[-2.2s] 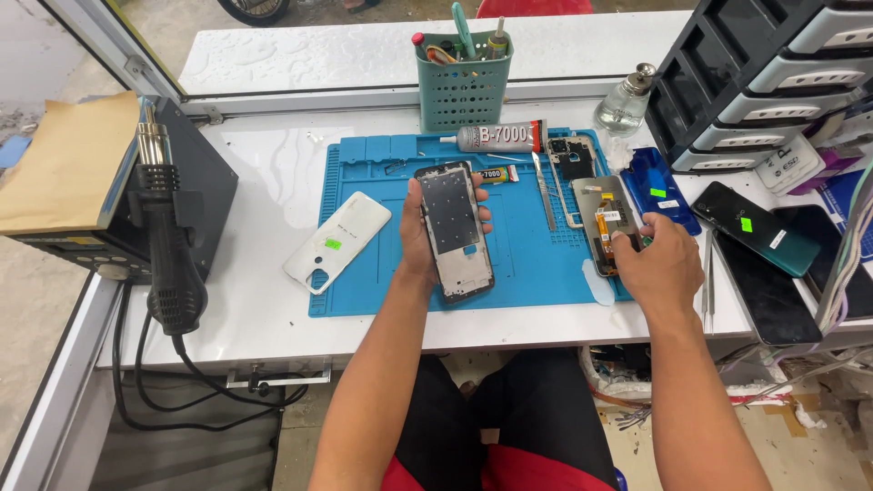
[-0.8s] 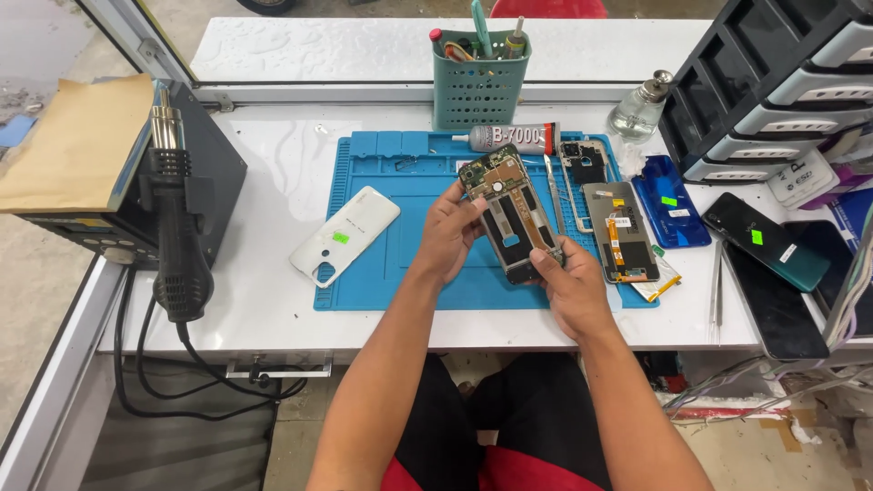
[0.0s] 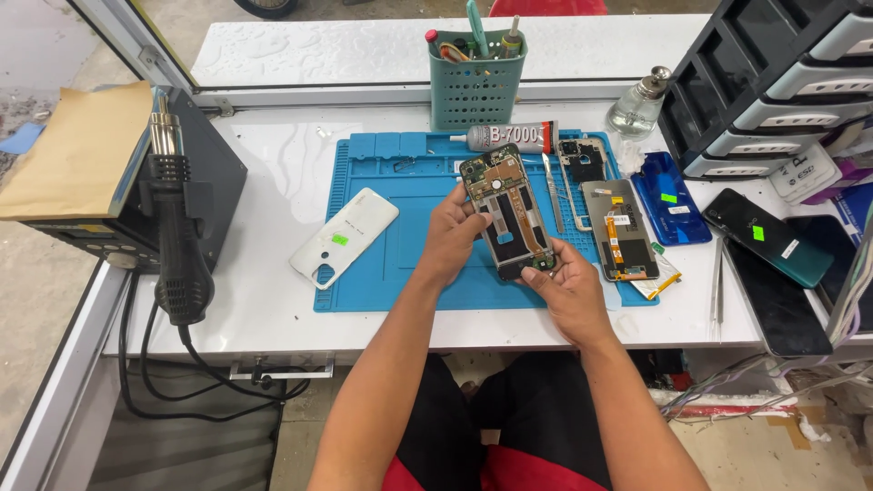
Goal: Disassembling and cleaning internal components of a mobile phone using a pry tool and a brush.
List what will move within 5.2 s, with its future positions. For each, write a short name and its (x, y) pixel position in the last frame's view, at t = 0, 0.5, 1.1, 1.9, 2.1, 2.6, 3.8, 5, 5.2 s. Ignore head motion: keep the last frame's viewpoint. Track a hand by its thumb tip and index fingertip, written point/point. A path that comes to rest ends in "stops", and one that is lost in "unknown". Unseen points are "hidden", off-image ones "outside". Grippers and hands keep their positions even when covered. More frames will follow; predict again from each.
black phone chassis with circuit board: (507, 213) (509, 215) (508, 221) (472, 225) (470, 225) (470, 223) (461, 247) (474, 279) (476, 278)
metal tweezers: (718, 284) (718, 284) (718, 284) (718, 284) (718, 284) (723, 277) (569, 303) (565, 314) (565, 315)
left hand: (502, 209)/(476, 167) (475, 209)/(471, 186) (503, 195)/(476, 170) (489, 214)/(483, 171) (487, 215)/(482, 173) (483, 210)/(477, 176) (476, 255)/(456, 209) (493, 282)/(479, 237) (493, 282)/(482, 237)
right hand: (523, 270)/(532, 237) (523, 273)/(531, 245) (527, 272)/(531, 244) (549, 216)/(554, 204) (554, 215)/(558, 199) (722, 293)/(731, 296) (536, 286)/(548, 285) (535, 300)/(545, 300) (534, 299)/(545, 301)

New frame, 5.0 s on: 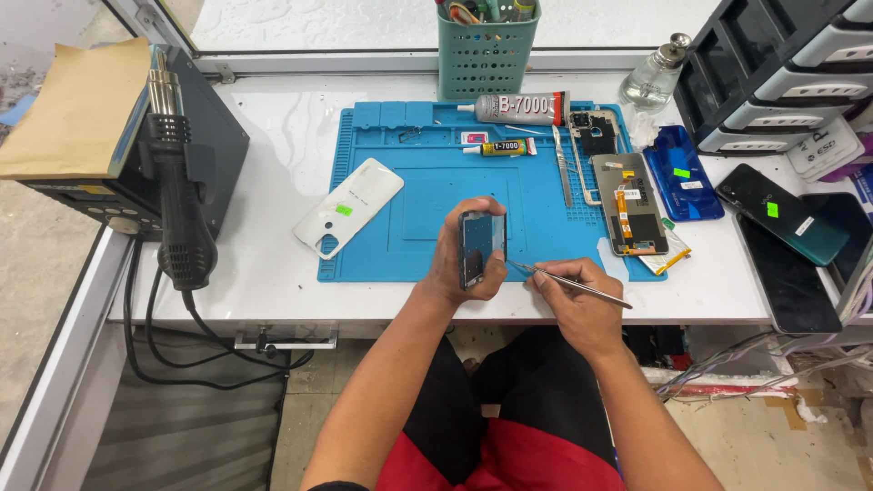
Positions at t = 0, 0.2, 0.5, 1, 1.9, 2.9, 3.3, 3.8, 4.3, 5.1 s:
black phone chassis with circuit board: (480, 248) (482, 248) (481, 237) (477, 216) (471, 208) stops
metal tweezers: (573, 284) (573, 285) (560, 287) (546, 297) (540, 283) (548, 278) (544, 282) (543, 275) (559, 268) (559, 266)
left hand: (499, 252)/(487, 205) (499, 253)/(489, 205) (496, 242)/(486, 197) (492, 226)/(475, 178) (483, 218)/(467, 168) stops
right hand: (541, 272)/(552, 272) (540, 272)/(551, 273) (527, 270)/(538, 277) (521, 273)/(525, 283) (517, 262)/(519, 268) (521, 258)/(525, 267) (521, 264)/(522, 270) (521, 256)/(521, 261) (525, 247)/(532, 256) (523, 248)/(531, 256)

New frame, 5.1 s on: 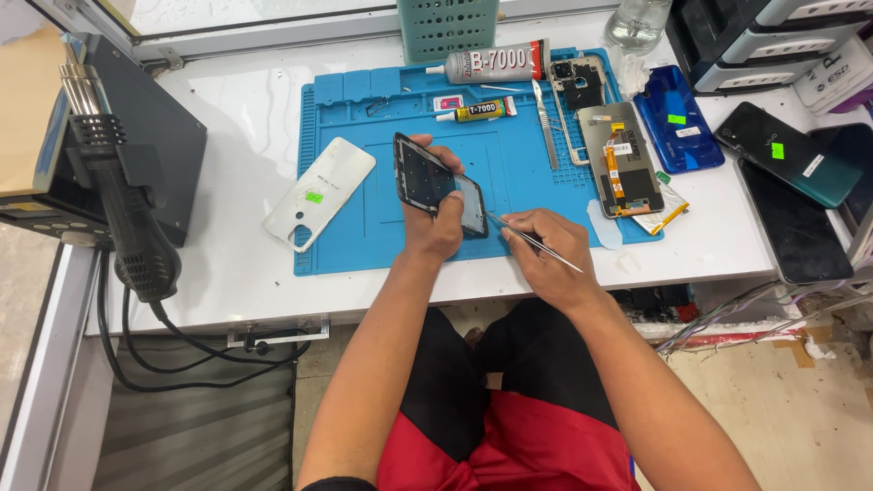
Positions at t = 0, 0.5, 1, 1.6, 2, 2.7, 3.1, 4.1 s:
metal tweezers: (537, 243) (536, 245) (521, 230) (529, 233) (530, 232) (529, 232) stops
right hand: (501, 224)/(510, 233) (501, 223)/(509, 232) (494, 207)/(501, 216) (497, 214)/(505, 225) (494, 212)/(504, 222) (495, 213)/(505, 224) (493, 208)/(500, 217) (491, 210)/(500, 218)

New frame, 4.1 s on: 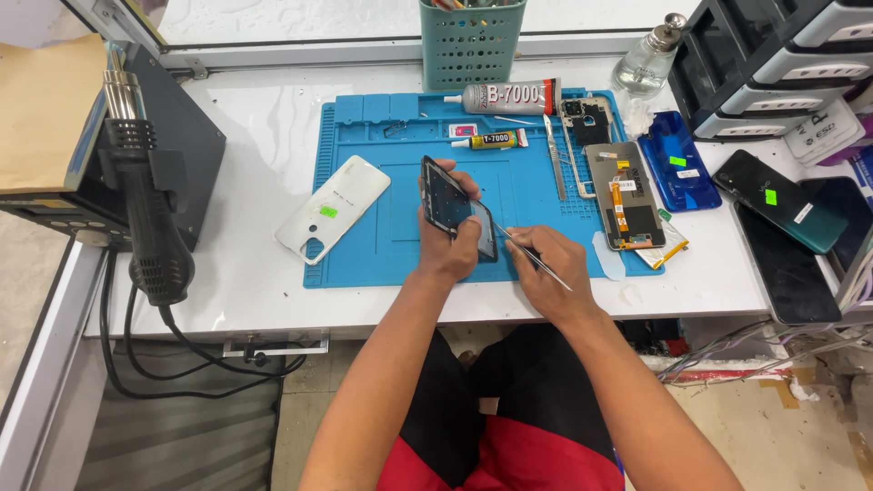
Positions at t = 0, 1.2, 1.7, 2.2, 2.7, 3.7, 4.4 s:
metal tweezers: (535, 258) (532, 261) (545, 277) (542, 284) (547, 282) (540, 301) (547, 286)
left hand: (472, 218)/(454, 166) (467, 215)/(450, 165) (451, 199)/(451, 166) (457, 183)/(448, 127) (451, 196)/(441, 133) (456, 196)/(448, 135) (466, 203)/(459, 133)
right hand: (505, 235)/(513, 244) (507, 242)/(512, 252) (510, 261)/(520, 272) (510, 268)/(520, 283) (518, 267)/(522, 274) (511, 279)/(513, 287) (517, 269)/(524, 279)

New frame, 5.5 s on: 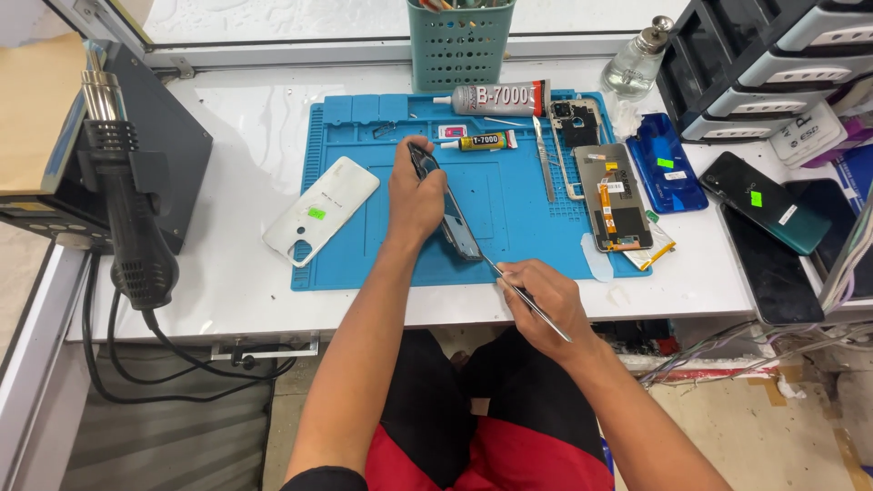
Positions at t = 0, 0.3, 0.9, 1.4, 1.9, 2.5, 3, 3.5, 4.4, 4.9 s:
metal tweezers: (528, 300) (531, 296) (531, 297) (526, 301) (526, 292) (524, 283) (534, 278) (530, 276) (508, 254) (506, 250)
right hand: (497, 275)/(505, 287) (499, 275)/(508, 285) (498, 274)/(506, 282) (497, 274)/(503, 288) (493, 268)/(500, 281) (489, 261)/(498, 273) (495, 259)/(506, 272) (494, 256)/(504, 268) (477, 236)/(487, 248) (476, 233)/(486, 243)

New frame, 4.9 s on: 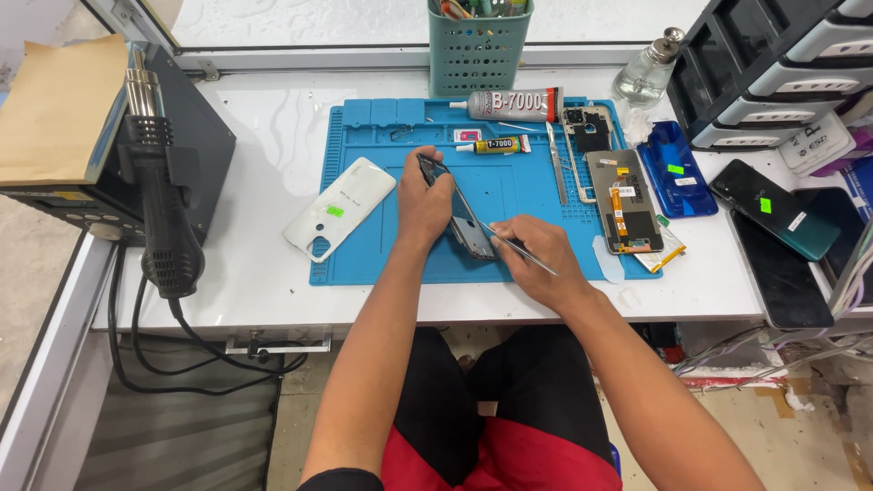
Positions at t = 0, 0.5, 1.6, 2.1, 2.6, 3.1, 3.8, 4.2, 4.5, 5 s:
black phone chassis with circuit board: (457, 209) (457, 210) (458, 212) (457, 232) (469, 223) (458, 224) (470, 259) (450, 234) (430, 209) (427, 206)
metal tweezers: (520, 250) (507, 239) (481, 197) (496, 213) (504, 229) (505, 220) (521, 266) (520, 281) (516, 279) (513, 278)
left hand: (441, 184)/(435, 151) (441, 183)/(435, 151) (439, 187)/(433, 152) (444, 204)/(436, 159) (520, 347)/(505, 278) (488, 249)/(454, 240) (499, 282)/(466, 262) (471, 246)/(437, 209) (436, 213)/(411, 166) (430, 220)/(406, 165)
right hand: (491, 233)/(501, 243) (483, 224)/(487, 231) (460, 182)/(467, 190) (476, 203)/(487, 216) (480, 223)/(494, 228) (482, 212)/(491, 221) (497, 256)/(504, 265) (494, 260)/(500, 271) (490, 257)/(495, 268) (488, 256)/(493, 266)

